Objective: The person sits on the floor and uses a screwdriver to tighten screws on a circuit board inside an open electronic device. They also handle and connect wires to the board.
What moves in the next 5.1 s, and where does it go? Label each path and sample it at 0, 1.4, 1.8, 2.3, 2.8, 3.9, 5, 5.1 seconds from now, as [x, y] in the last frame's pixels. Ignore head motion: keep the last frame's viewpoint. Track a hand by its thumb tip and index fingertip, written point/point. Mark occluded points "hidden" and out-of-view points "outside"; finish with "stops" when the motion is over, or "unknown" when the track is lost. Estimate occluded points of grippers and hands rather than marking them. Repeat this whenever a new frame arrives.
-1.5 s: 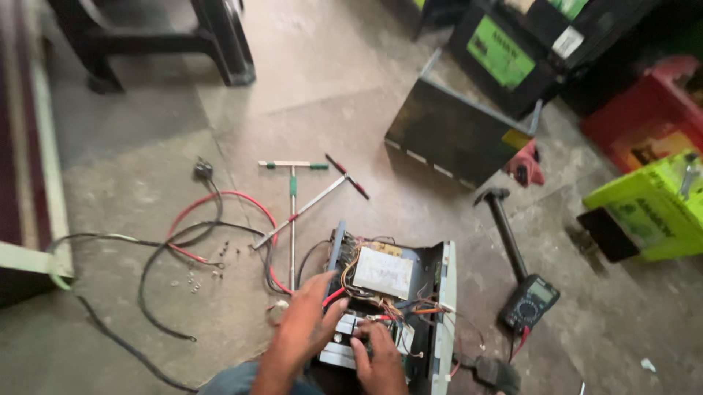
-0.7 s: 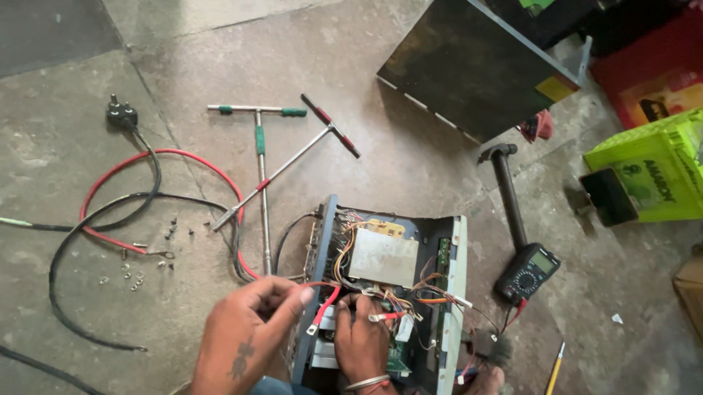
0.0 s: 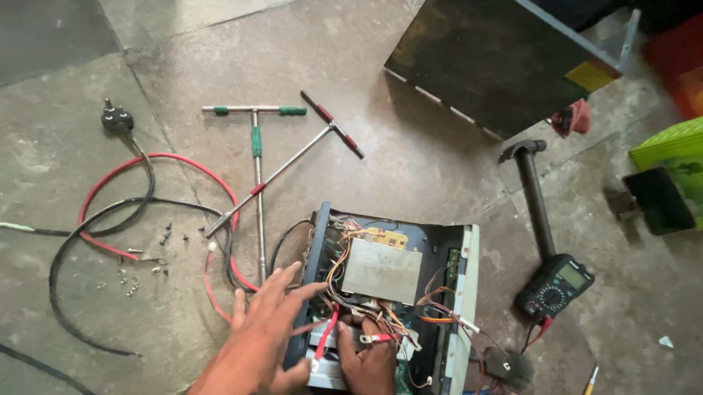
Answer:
yellow screwdriver with green handle: [590, 386] [590, 386] [590, 386] [590, 386] [590, 386] [363, 335] outside outside
left hand: [310, 365]/[322, 280] [299, 335]/[310, 300] [302, 332]/[307, 292] [300, 335]/[304, 284] [281, 293]/[283, 263] [328, 295]/[352, 283] [206, 256]/[247, 238] [208, 256]/[246, 238]
right hand: [343, 325]/[347, 320] [340, 345]/[333, 343] [381, 361]/[374, 354] outside/[442, 393] outside outside/[458, 336] [344, 394]/[349, 387] [338, 391]/[345, 382]

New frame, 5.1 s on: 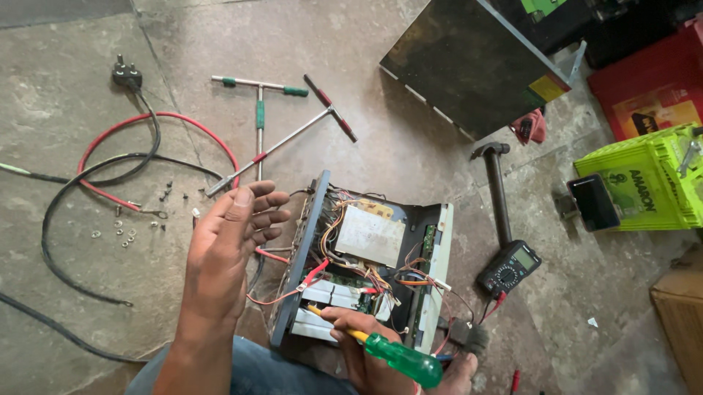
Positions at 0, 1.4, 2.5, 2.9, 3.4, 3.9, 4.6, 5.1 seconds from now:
yellow screwdriver with green handle: [371, 342] [411, 372] outside outside outside outside outside outside
left hand: [241, 194]/[269, 186] [302, 220]/[311, 245] outside/[356, 378] outside outside outside outside outside
right hand: [334, 330]/[342, 321] [396, 372]/[408, 369] outside outside outside outside outside outside

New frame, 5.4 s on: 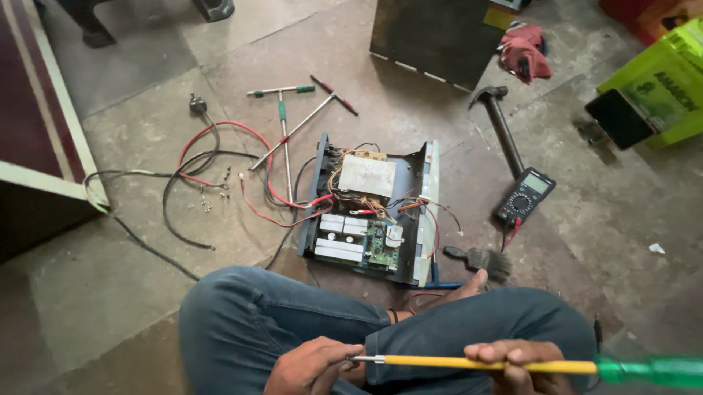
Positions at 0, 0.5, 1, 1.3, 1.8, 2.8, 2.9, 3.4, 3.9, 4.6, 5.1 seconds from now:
yellow screwdriver with green handle: [533, 365] [455, 373] [455, 349] [469, 320] [468, 267] [431, 94] [364, 73] [344, 76] [344, 79] [530, 184] [552, 256]
small metal screw: [351, 358] [354, 370] [378, 340] [380, 309] hidden hidden hidden hidden hidden hidden [366, 258]
left hand: [345, 359]/[354, 347] [321, 338]/[379, 337] [311, 301]/[362, 292] [301, 270]/[345, 265] [287, 192]/[300, 186] [355, 265]/[366, 257] [363, 272]/[370, 262] unknown
right hand: [514, 361]/[514, 349] [567, 375]/[532, 363] [577, 358]/[540, 348] [575, 324]/[541, 315] [545, 267]/[518, 261] [389, 99]/[387, 93] [336, 74]/[335, 67] [324, 83]/[324, 78] [319, 83]/[326, 79] [562, 180]/[555, 166] [584, 254]/[579, 242]

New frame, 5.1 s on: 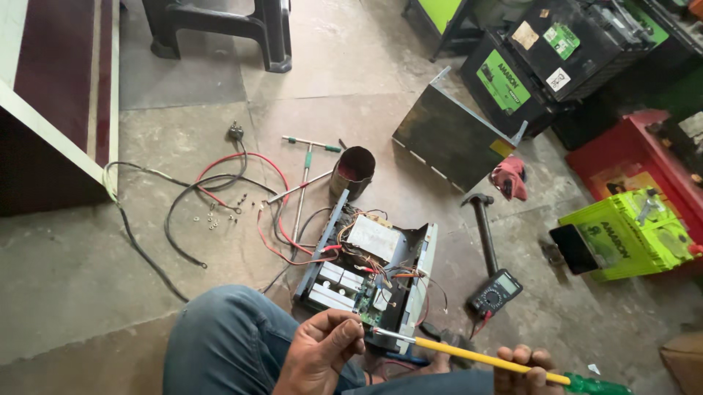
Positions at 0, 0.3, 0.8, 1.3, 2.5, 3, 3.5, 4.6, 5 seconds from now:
yellow screwdriver with green handle: [511, 365] [501, 371] [497, 378] [497, 384] [495, 379] [473, 300] [438, 274] [382, 263] [376, 261]
thin red wire with white connector: [282, 257] [282, 257] [282, 257] [282, 257] [282, 257] [282, 257] [282, 257] [256, 217] [258, 220]
small metal screw: [364, 326] [363, 332] [363, 341] [364, 347] [361, 341] [354, 262] [341, 249] hidden hidden
left hand: [350, 325]/[355, 320] [353, 332]/[358, 329] [354, 340]/[358, 338] [357, 349]/[359, 345] [288, 311]/[313, 299] [313, 192]/[317, 187] [295, 267]/[295, 244] [321, 214]/[312, 220] [318, 217]/[313, 220]
right hand: [537, 370]/[535, 358] [523, 376]/[521, 367] [518, 381]/[517, 369] [518, 386]/[516, 378] [483, 371]/[478, 363] [439, 290]/[442, 285] [401, 270]/[405, 264] [350, 255]/[357, 248] [345, 254]/[350, 248]

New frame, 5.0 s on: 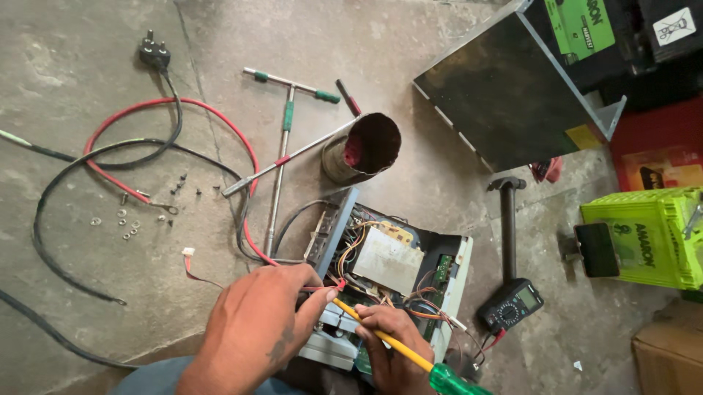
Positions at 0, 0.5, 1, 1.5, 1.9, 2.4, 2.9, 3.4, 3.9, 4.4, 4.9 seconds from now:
yellow screwdriver with green handle: [409, 352] [405, 350] [405, 348] [405, 346] [404, 346] [406, 349] [390, 352] [355, 348] [360, 367] [374, 370] [385, 351]
thin red wire with white connector: [218, 285] [215, 286] [216, 285] [217, 283] [218, 284] [247, 257] stops
left hand: [327, 295]/[315, 287] [329, 297]/[315, 287] [329, 296]/[316, 286] [329, 295]/[316, 286] [330, 295]/[315, 286] [335, 312]/[343, 274] [363, 343]/[369, 326] [349, 348]/[366, 325] [312, 351]/[345, 323] [328, 339]/[346, 321] [354, 349]/[369, 336]
right hand: [359, 325]/[369, 320] [354, 323]/[364, 317] [354, 321]/[365, 315] [354, 320]/[364, 314] [353, 320]/[362, 314] [350, 317]/[358, 312] [348, 310]/[349, 287] [336, 326]/[335, 303] [387, 378]/[378, 335] [372, 394]/[369, 338] [405, 379]/[414, 344]

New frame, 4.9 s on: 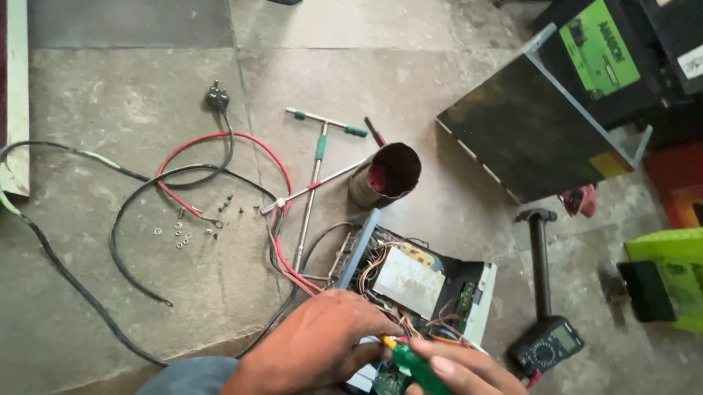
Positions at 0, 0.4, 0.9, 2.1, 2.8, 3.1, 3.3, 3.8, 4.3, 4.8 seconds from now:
yellow screwdriver with green handle: [406, 355] [411, 360] [410, 355] [397, 373] [398, 342] [399, 344] [394, 343] stops
left hand: [377, 350]/[391, 339] [384, 358]/[394, 341] [385, 357]/[403, 336] [375, 343]/[383, 332] [373, 343]/[388, 325] [376, 346]/[395, 329] [379, 345]/[396, 331] [379, 341]/[386, 325] [372, 340]/[380, 324] [375, 342]/[386, 328]
right hand: [427, 388]/[435, 351] [446, 382]/[444, 366] [413, 381]/[438, 336] [409, 385]/[413, 346] [403, 378]/[420, 340] [410, 376]/[422, 348] [403, 379]/[412, 348] [402, 387]/[400, 363] [405, 365]/[402, 353] [411, 362]/[418, 342]

